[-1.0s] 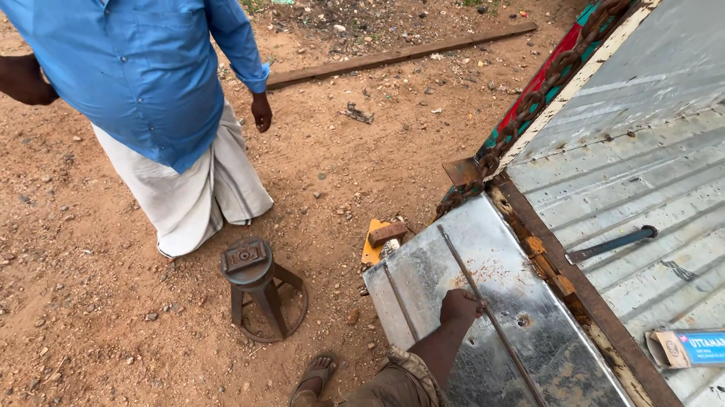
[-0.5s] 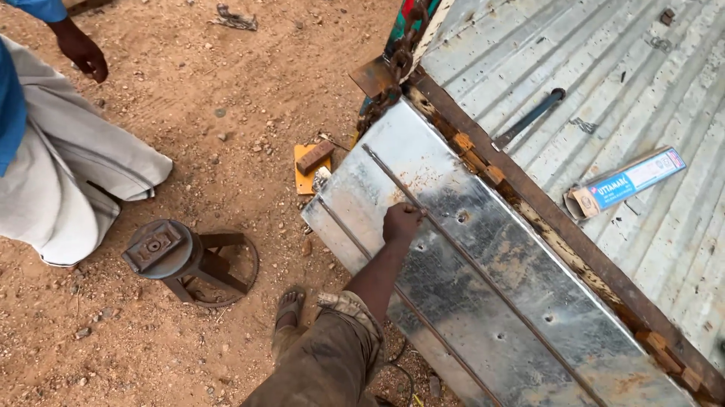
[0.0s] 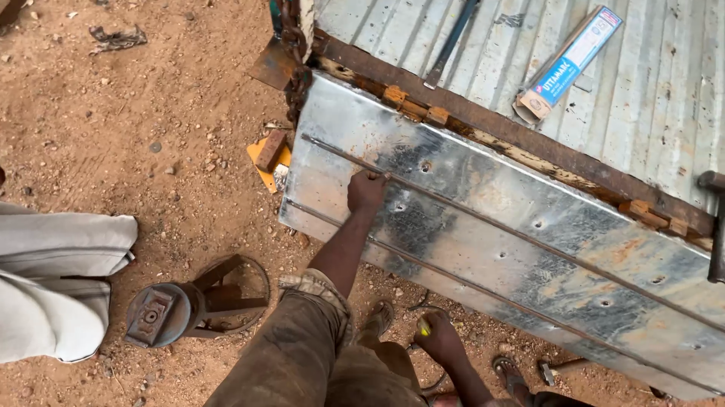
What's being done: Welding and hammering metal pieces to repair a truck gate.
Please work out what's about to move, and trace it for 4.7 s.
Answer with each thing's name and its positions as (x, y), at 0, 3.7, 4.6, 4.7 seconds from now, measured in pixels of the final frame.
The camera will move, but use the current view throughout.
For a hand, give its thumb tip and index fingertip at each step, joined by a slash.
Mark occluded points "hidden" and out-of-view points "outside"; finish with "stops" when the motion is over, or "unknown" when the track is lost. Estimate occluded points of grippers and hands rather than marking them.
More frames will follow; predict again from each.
yellow tape measure: (424, 329) (439, 272) hidden hidden
left hand: (390, 177)/(383, 186) (374, 182)/(370, 188) (372, 186)/(366, 194) (371, 184)/(365, 192)
right hand: (415, 336)/(425, 319) (450, 258)/(439, 253) unknown

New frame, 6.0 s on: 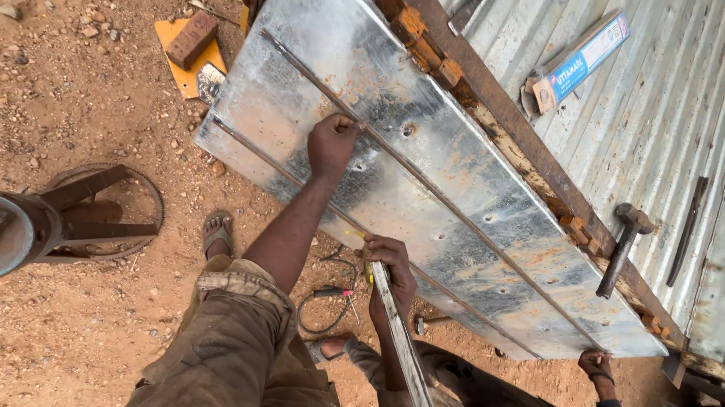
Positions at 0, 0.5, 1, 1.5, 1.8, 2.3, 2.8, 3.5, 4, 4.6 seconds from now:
yellow tape measure: (372, 269) (288, 150) (253, 158) (245, 148) (242, 146) (244, 140) (251, 148) (247, 150) stops
left hand: (363, 131)/(355, 137) (319, 138)/(331, 138) (372, 134)/(355, 145) (372, 134)/(352, 129) (373, 136)/(348, 113) (378, 147)/(355, 108) (379, 153)/(358, 115) (381, 160)/(372, 124) (381, 157)/(366, 122) (381, 156)/(371, 128)
right hand: (376, 265)/(370, 263) (311, 126)/(305, 121) (261, 142)/(257, 133) (259, 131)/(250, 126) (257, 126)/(249, 121) (265, 126)/(259, 122) (269, 129)/(265, 127) (264, 128)/(260, 127) stops

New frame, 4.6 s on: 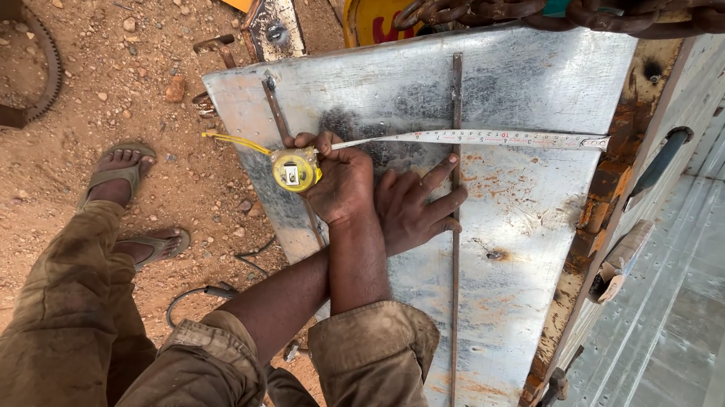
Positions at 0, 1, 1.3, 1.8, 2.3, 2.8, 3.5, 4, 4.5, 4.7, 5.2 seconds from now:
yellow tape measure: (296, 170) (302, 189) (301, 191) (309, 194) (426, 327) (383, 247) (396, 262) (394, 273) (394, 266) (394, 265) (397, 273)
left hand: (460, 228)/(463, 193) (456, 224)/(464, 189) (455, 228)/(463, 191) (459, 227)/(463, 191) (482, 225)/(486, 179) (474, 202)/(488, 200) (470, 209)/(477, 210) (474, 214)/(472, 213) (469, 206)/(474, 208) stops
right hand: (328, 148)/(327, 150) (332, 162)/(332, 168) (330, 163)/(333, 168) (341, 171)/(340, 177) (451, 320)/(450, 314) (404, 237)/(394, 232) (415, 254)/(403, 251) (413, 258)/(397, 257) (413, 251)/(394, 251) (413, 250)/(393, 250) (414, 257)/(392, 258)

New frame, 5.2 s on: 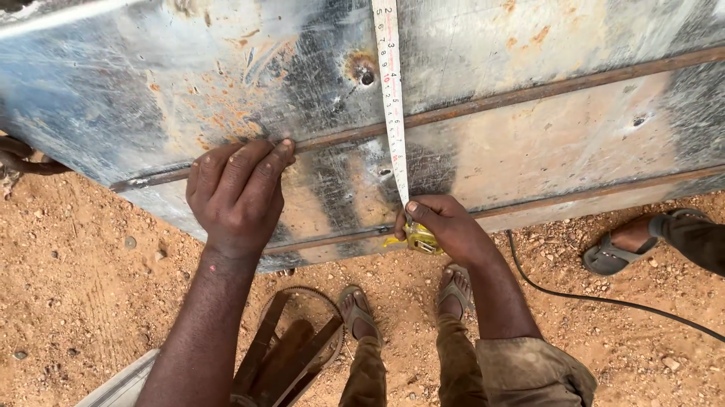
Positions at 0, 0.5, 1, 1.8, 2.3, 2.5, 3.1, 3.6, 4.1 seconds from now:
yellow tape measure: (421, 235) (418, 232) (453, 315) outside stops
red and black welding electrode holder: hidden hidden hidden hidden hidden outside outside outside (659, 259)
left hand: (291, 147)/(283, 151) (275, 149)/(271, 148) (238, 153)/(245, 150) (261, 135)/(264, 138) (263, 152)/(269, 146) (276, 146)/(281, 152) (259, 157)/(259, 162) (262, 170)/(262, 181) (250, 181)/(247, 178)
right hand: (407, 206)/(399, 231) (401, 201)/(394, 227) (481, 260)/(447, 255) (603, 302)/(589, 285) outside outside outside outside (690, 356)/(670, 209)

